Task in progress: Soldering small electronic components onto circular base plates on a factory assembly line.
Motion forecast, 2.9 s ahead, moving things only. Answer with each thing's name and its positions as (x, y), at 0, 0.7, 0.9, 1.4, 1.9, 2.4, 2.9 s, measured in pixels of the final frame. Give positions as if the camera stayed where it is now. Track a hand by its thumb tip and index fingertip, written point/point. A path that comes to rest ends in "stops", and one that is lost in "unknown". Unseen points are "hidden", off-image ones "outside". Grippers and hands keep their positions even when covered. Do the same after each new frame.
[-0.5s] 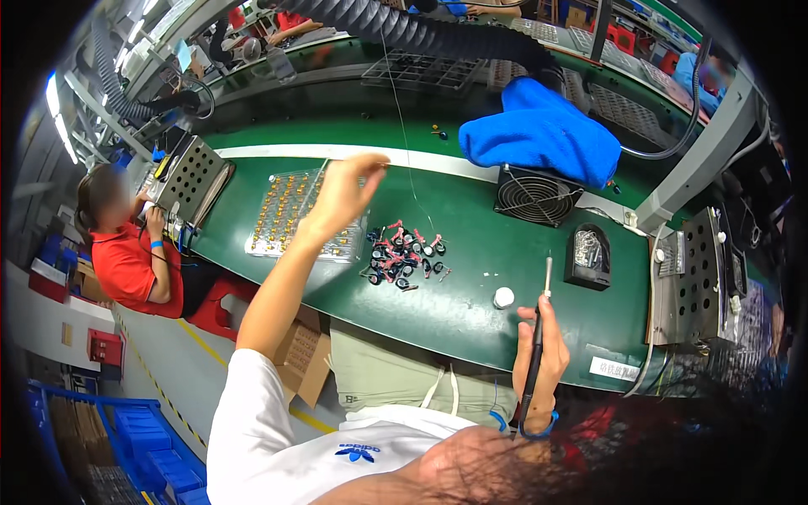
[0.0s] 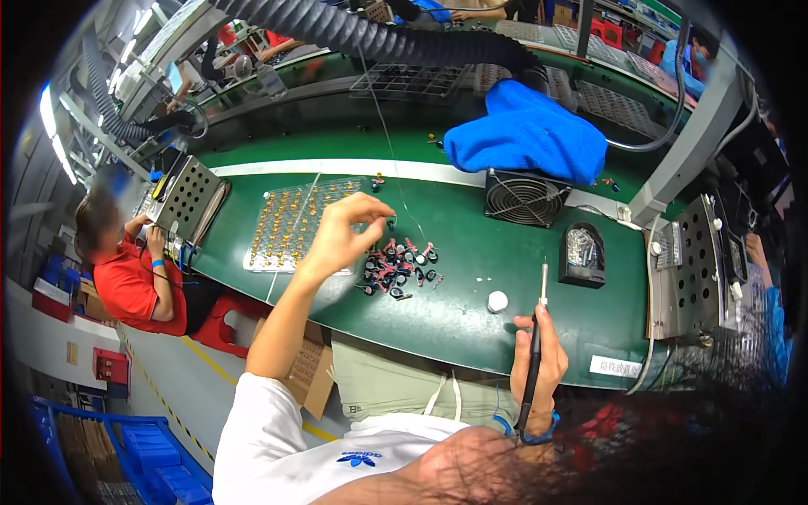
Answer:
soldering iron with black handle: (537, 338) (507, 317) (511, 318) (533, 320) (547, 323) (551, 321) (525, 314)
small black round component with wires: (390, 223) (480, 303) stops
small black and gold component: (377, 181) (377, 181) (377, 181) (379, 151) (384, 154) (384, 154) hidden
left hand: (382, 222)/(390, 212) (478, 292)/(486, 277) (382, 205)/(384, 194) (370, 144)/(369, 133) (299, 219)/(302, 209) (277, 257)/(280, 247) (260, 250)/(269, 245)
right hand: (518, 332)/(538, 305) (488, 329)/(491, 316) (492, 330)/(494, 318) (503, 327)/(514, 309) (523, 333)/(538, 306) (528, 329)/(541, 304) (497, 327)/(514, 304)

